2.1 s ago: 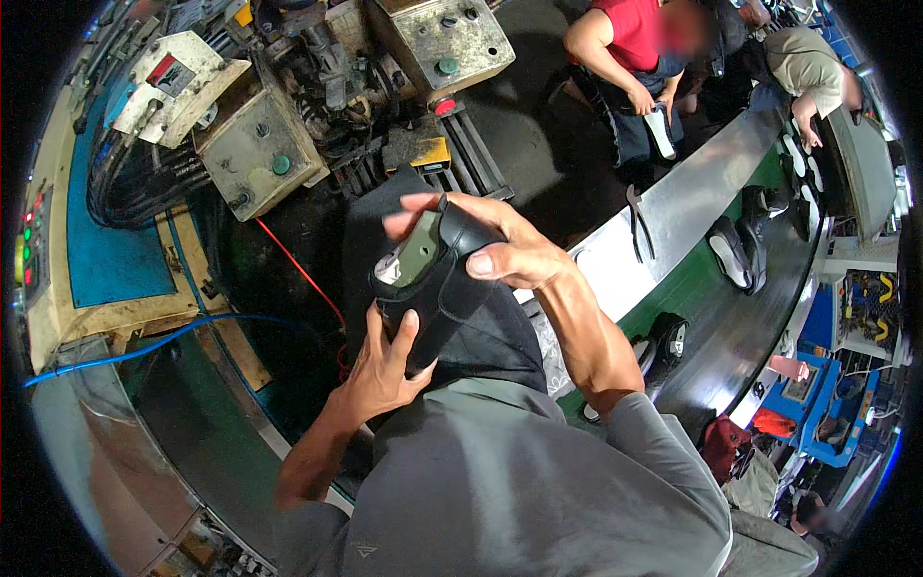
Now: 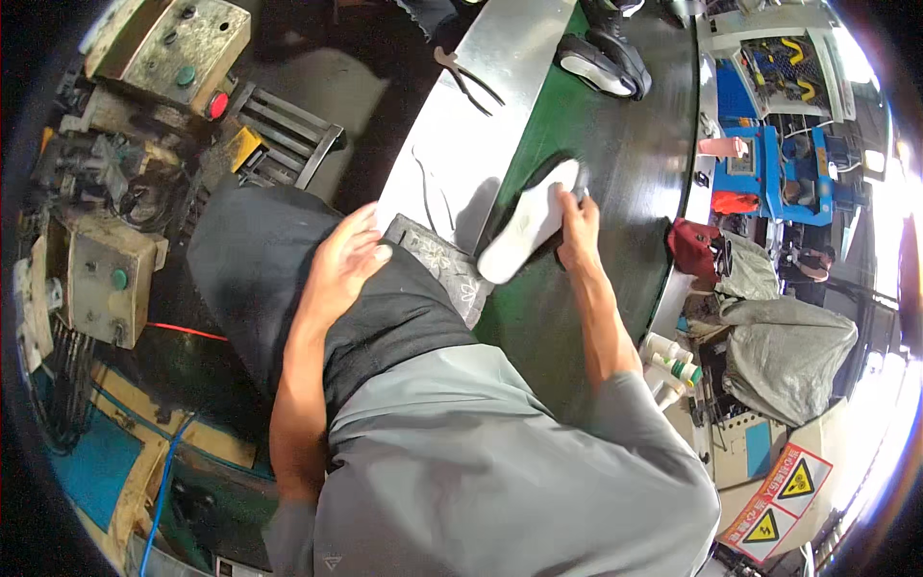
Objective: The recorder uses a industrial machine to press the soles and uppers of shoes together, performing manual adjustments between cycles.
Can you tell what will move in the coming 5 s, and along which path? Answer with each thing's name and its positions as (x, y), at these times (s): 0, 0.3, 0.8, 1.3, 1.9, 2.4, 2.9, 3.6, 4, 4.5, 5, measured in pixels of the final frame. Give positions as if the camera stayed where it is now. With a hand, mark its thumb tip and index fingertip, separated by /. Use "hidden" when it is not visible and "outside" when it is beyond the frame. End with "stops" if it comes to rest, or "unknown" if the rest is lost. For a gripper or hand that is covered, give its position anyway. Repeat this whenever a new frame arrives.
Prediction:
black shoe with white insole: (529, 222) (327, 226) (274, 304) (282, 298) (297, 292) (307, 281) (307, 270) (272, 232) (151, 130) (55, 152) (68, 148)
black shoe with white insole: hidden (79, 158) (79, 158) (79, 158) (79, 158) (79, 158) (79, 158) (79, 158) (82, 156) (118, 339) (209, 344)
left hand: (382, 249)/(374, 207) (234, 219)/(239, 173) (230, 258)/(226, 226) (236, 252)/(225, 232) (251, 239)/(246, 220) (261, 250)/(260, 226) (312, 284)/(279, 259) (284, 276)/(279, 236) (64, 160)/(72, 153) (101, 393)/(126, 312) (178, 358)/(207, 317)
right hand: (560, 191)/(558, 193) (421, 252)/(422, 209) (259, 286)/(254, 209) (259, 281)/(248, 220) (262, 268)/(244, 209) (275, 250)/(261, 206) (333, 283)/(336, 224) (348, 296)/(296, 259) (241, 219)/(180, 183) (95, 201)/(58, 193) (108, 202)/(67, 173)

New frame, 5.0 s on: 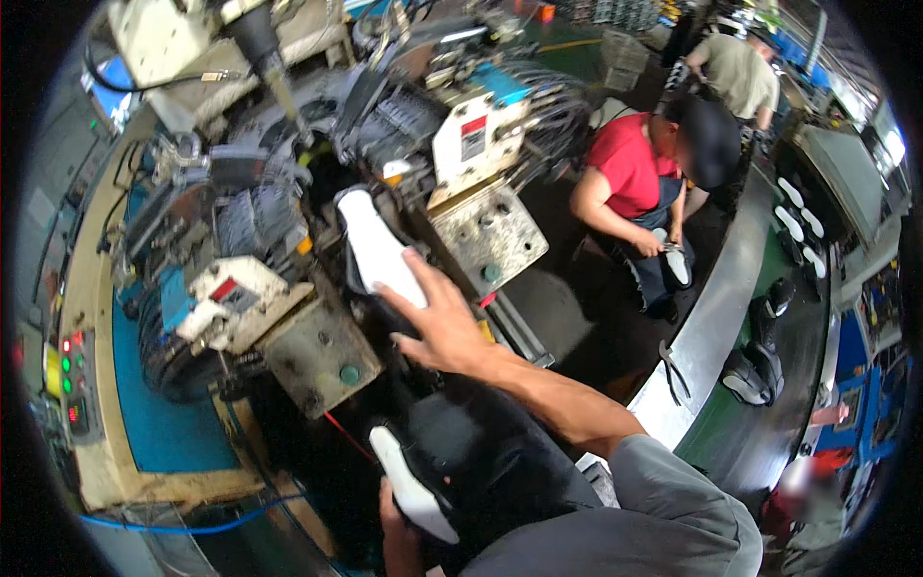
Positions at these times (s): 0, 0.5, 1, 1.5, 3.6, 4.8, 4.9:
black shoe with white insole: (379, 252) (393, 269) (385, 241) (352, 202) hidden (386, 233) (386, 233)
black shoe with white insole: (414, 483) (434, 477) (442, 483) (454, 470) hidden hidden hidden
black shoe with white insole: hidden hidden hidden hidden hidden (633, 467) (602, 477)
left hand: (378, 476)/(415, 461) (407, 476)/(426, 469) (411, 480)/(432, 467) (426, 462)/(433, 447) (285, 485)/(276, 474) (591, 452)/(581, 422) (556, 457)/(549, 429)
right hand: (404, 338)/(384, 284) (444, 362)/(443, 344) (406, 325)/(377, 286) (362, 263)/(336, 228) (624, 422)/(620, 412) (596, 447)/(604, 414) (580, 443)/(576, 421)

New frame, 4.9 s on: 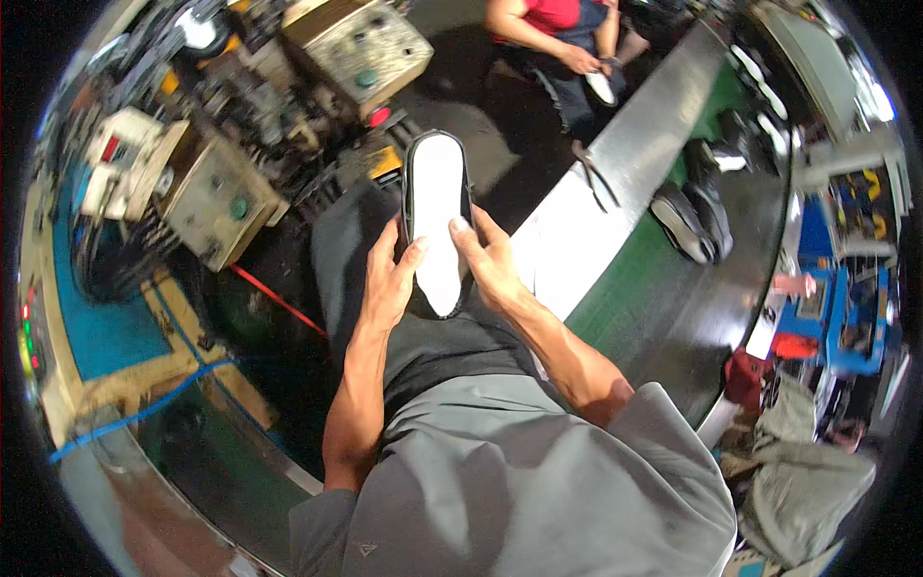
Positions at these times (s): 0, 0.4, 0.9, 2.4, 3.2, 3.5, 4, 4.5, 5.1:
black shoe with white insole: (199, 29) (199, 29) (199, 29) (199, 29) (199, 29) (203, 68) (151, 199) (234, 314) (265, 270)
black shoe with white insole: (437, 224) (388, 284) (370, 292) (406, 275) (405, 232) (371, 137) (176, 22) (172, 54) (165, 39)
left hand: (422, 239)/(419, 212) (378, 320)/(368, 269) (355, 250)/(347, 221) (379, 236)/(379, 226) (352, 249)/(353, 232) (206, 87)/(224, 81) (151, 274)/(212, 215) (229, 341)/(279, 308) (265, 294)/(311, 273)
right hand: (452, 222)/(455, 205) (428, 269)/(423, 266) (365, 275)/(371, 214) (393, 239)/(396, 203) (447, 309)/(421, 264) (426, 245)/(398, 197) (249, 127)/(217, 97) (243, 144)/(213, 114) (229, 117)/(204, 89)

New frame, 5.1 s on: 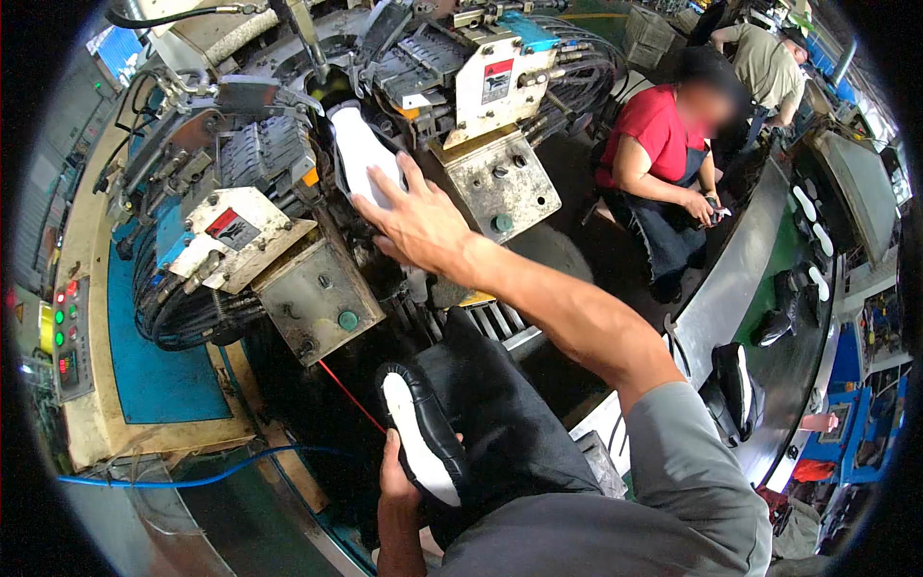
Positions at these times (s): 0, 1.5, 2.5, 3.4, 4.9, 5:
black shoe with white insole: (366, 159) hidden (446, 276) stops
black shoe with white insole: (720, 420) (720, 420) (720, 420) (670, 450) (530, 473) (532, 468)
left hand: (386, 428)/(430, 414) (409, 465)/(407, 431) (468, 391)/(469, 375) (590, 419)/(591, 391) (493, 412)/(491, 382) (496, 406)/(494, 377)
right hand: (381, 241)/(357, 197) (443, 447)/(439, 420) (700, 464)/(714, 455) (661, 455)/(665, 446) (502, 435)/(501, 370) (499, 428)/(499, 372)

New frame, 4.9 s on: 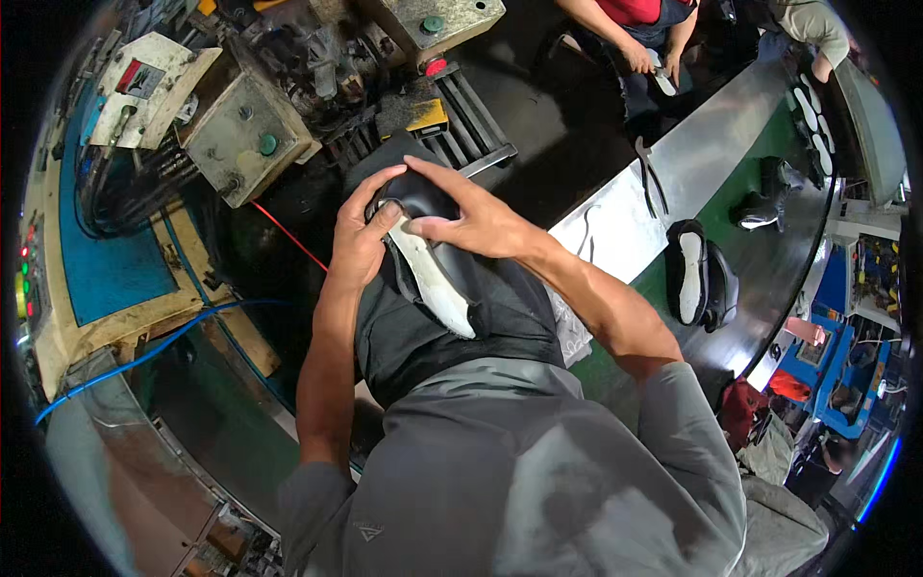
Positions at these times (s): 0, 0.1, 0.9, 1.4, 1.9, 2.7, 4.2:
black shoe with white insole: (433, 270) (438, 266) (451, 253) (409, 264) (432, 277) (436, 223) (443, 226)
shiny metal lasting pincers: (586, 239) (586, 239) (586, 239) (586, 239) (586, 239) (586, 239) (479, 220)
left hand: (402, 204)/(403, 171) (406, 198)/(406, 166) (426, 202)/(421, 172) (411, 331)/(362, 188) (423, 320)/(405, 241) (427, 248)/(416, 215) (444, 249)/(402, 213)
right hand: (414, 233)/(414, 156) (413, 228)/(414, 161) (445, 246)/(469, 188) (458, 308)/(463, 230) unknown

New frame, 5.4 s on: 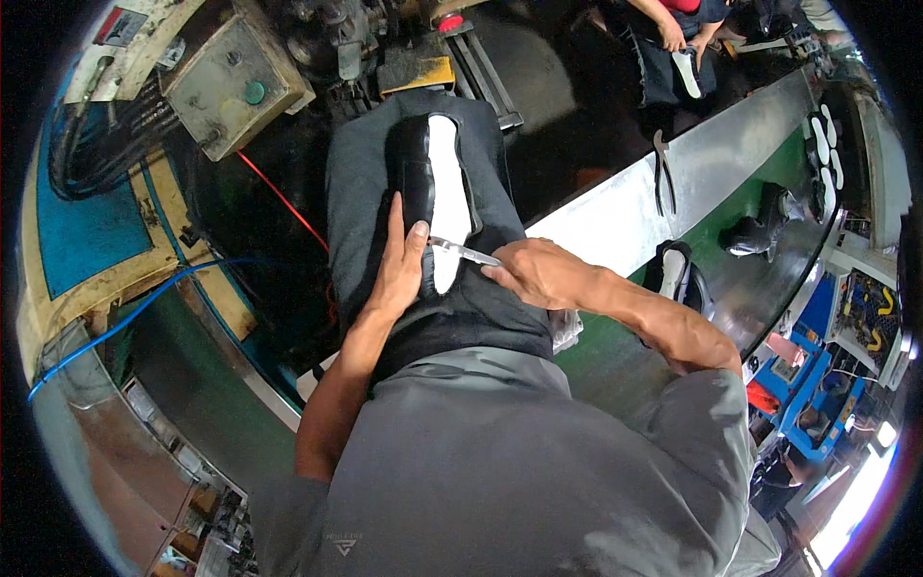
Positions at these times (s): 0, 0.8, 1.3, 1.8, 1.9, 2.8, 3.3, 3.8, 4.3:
black shoe with white insole: outside outside outside outside outside (231, 192) (296, 193) (303, 186) (300, 144)
black shoe with white insole: (441, 205) (436, 201) (426, 191) (410, 23) outside outside outside outside hidden
shiny metal lasting pincers: (470, 254) (433, 257) (574, 257) (579, 270) stops
left hand: (422, 223)/(397, 195) (447, 266)/(396, 206) (422, 222)/(411, 181) (387, 143)/(362, 81) (284, 46)/(260, 28) (242, 228)/(292, 198) (299, 203)/(325, 190) (301, 202)/(324, 192) (303, 170)/(329, 165)
right hand: (493, 275)/(506, 265) (453, 277)/(471, 267) (576, 275)/(587, 278) (459, 182)/(477, 41) (489, 139)/outside outside (269, 12)/outside outside unknown

